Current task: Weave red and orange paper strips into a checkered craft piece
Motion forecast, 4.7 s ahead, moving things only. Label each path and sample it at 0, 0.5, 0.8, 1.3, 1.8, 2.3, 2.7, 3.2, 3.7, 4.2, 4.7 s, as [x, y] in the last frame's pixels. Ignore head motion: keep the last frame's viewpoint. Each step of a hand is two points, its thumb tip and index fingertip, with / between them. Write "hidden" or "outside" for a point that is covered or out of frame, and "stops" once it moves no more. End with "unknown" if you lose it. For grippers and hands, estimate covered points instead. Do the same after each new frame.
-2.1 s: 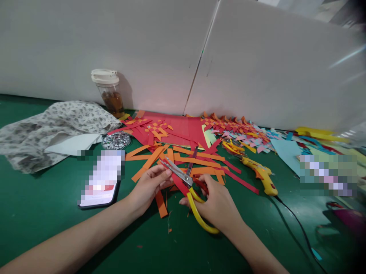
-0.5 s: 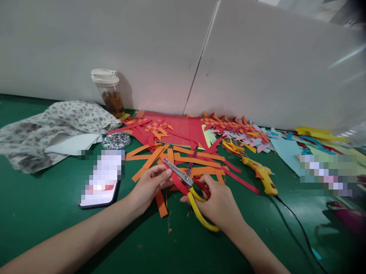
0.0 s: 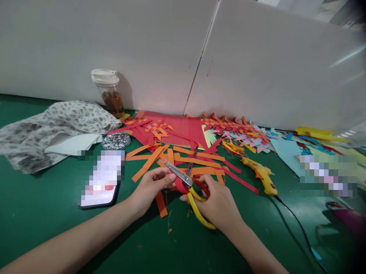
yellow and red handled scissors: [192, 188] [210, 170] [215, 167] [209, 175] [223, 166] [240, 160] [227, 165] [249, 159] [211, 184] [210, 184] [215, 184]
folded red paper strip: [180, 184] [183, 193] [191, 215] [165, 181] [166, 192] stops
long red paper strip: [240, 180] [240, 180] [240, 180] [240, 180] [240, 180] hidden hidden hidden [178, 178] [195, 198] [186, 226]
left hand: [176, 176]/[176, 178] [181, 184]/[177, 180] [189, 205]/[192, 202] [156, 170]/[151, 180] [159, 169]/[171, 161] [158, 169]/[169, 158] [161, 170]/[163, 175] [168, 173]/[170, 173] [185, 195]/[184, 189] [191, 197]/[188, 204] [190, 196]/[184, 200]
right hand: [187, 193]/[200, 189] [203, 176]/[213, 175] [212, 172]/[220, 168] [208, 180]/[213, 174] [211, 171]/[222, 169] [234, 164]/[241, 163] [227, 172]/[233, 167] [239, 165]/[252, 159] [189, 194]/[201, 182] [190, 191]/[203, 182] [196, 192]/[206, 180]

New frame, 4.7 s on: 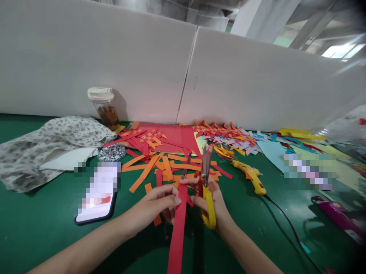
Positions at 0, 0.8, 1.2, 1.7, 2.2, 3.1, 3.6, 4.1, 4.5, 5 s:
yellow and red handled scissors: [205, 187] [199, 190] [195, 192] [200, 186] [202, 185] [207, 180] [208, 182] [208, 182] [209, 179] [213, 175]
long red paper strip: [178, 227] [178, 198] [176, 192] [175, 185] [175, 185] [179, 182] [178, 182] [178, 184] [178, 184] [179, 180]
left hand: [182, 200]/[177, 205] [169, 177]/[170, 179] [167, 175]/[167, 176] [166, 176]/[158, 177] [166, 177]/[157, 176] [170, 180]/[167, 179] [169, 180]/[162, 177] [171, 182]/[164, 180] [169, 179]/[164, 175] [166, 172]/[163, 170]
right hand: [188, 196]/[197, 184] [183, 205]/[193, 191] [178, 207]/[191, 190] [182, 200]/[195, 185] [184, 194]/[197, 184] [189, 186]/[201, 177] [189, 190]/[202, 181] [189, 189]/[203, 182] [192, 185]/[203, 180] [195, 183]/[202, 178]

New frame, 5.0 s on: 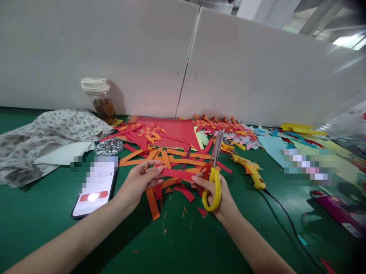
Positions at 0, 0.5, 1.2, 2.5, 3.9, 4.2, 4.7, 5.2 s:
yellow and red handled scissors: [213, 170] [214, 169] [215, 170] [207, 180] [213, 177] [207, 180] [204, 181] [203, 182]
long red paper strip: [178, 174] [178, 174] [178, 173] [171, 182] [174, 174] [168, 179] [169, 176] [170, 175]
left hand: [164, 166]/[161, 164] [163, 167]/[162, 166] [162, 165]/[164, 160] [178, 189]/[171, 180] [158, 164]/[162, 162] [178, 188]/[179, 187] [178, 187]/[175, 189] [181, 193]/[172, 190]
right hand: [194, 177]/[202, 173] [195, 177]/[202, 173] [195, 176]/[206, 171] [186, 184]/[198, 179] [191, 180]/[203, 176] [185, 185]/[196, 179] [184, 187]/[197, 179] [183, 188]/[196, 181]

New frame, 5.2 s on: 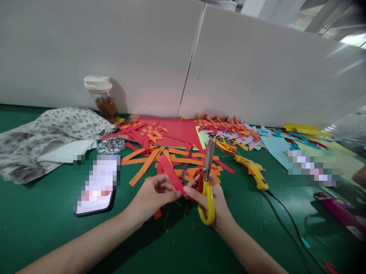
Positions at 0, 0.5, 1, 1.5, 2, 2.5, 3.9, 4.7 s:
yellow and red handled scissors: [206, 182] [195, 189] stops
long red paper strip: [172, 175] [156, 159] [154, 162] [154, 162] [154, 162] [155, 163] [152, 165] [152, 164]
left hand: [183, 193]/[174, 190] [171, 175]/[163, 170] stops
right hand: [185, 188]/[198, 181] [187, 196]/[195, 180] stops

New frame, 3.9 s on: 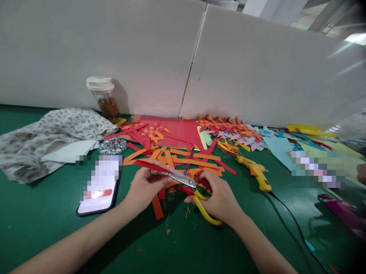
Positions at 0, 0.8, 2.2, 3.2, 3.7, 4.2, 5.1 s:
yellow and red handled scissors: [196, 189] [196, 188] [209, 177] [205, 174] [201, 178] [210, 171] [240, 158]
long red paper strip: [154, 166] [153, 165] [188, 198] [164, 167] [155, 154] [151, 153] [151, 153]
left hand: [172, 178]/[164, 172] [172, 178]/[165, 172] [181, 218]/[187, 209] unknown
right hand: [190, 197]/[201, 185] [188, 197]/[202, 186] [194, 181]/[203, 176] [196, 181]/[206, 176] [193, 182]/[203, 176] [199, 177]/[211, 173] [228, 162]/[241, 162]

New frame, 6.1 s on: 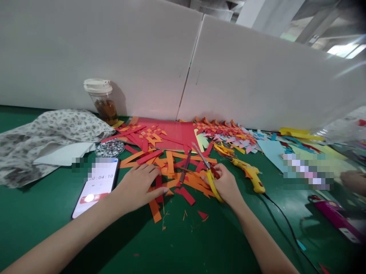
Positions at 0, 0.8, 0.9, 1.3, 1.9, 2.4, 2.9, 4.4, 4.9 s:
yellow and red handled scissors: [209, 170] [215, 171] [222, 166] [233, 163] [232, 165] [220, 166] [212, 166] stops
folded red paper strip: [159, 185] [159, 185] [159, 185] [159, 185] [159, 185] [159, 185] [147, 191] [172, 178] [167, 173]
folded orange paper strip: [170, 163] [170, 161] [169, 160] [156, 131] [168, 156] [172, 214] [180, 202] stops
orange paper strip: [197, 177] [200, 177] [203, 173] [205, 175] [207, 176] [199, 175] [199, 175] hidden hidden
left hand: [166, 188]/[162, 175] [171, 194]/[175, 179] [168, 186]/[170, 170] [158, 165]/[161, 140] [166, 188]/[174, 169] [167, 241]/[184, 221] [157, 180]/[152, 188] [171, 178]/[164, 187] [167, 175]/[163, 175]
right hand: [202, 177]/[213, 174] [203, 181]/[209, 174] [207, 175]/[216, 170] [217, 165]/[227, 165] [215, 167]/[227, 165] [211, 172]/[221, 170] [211, 174]/[217, 168] [182, 192]/[186, 192] [181, 192]/[184, 193]

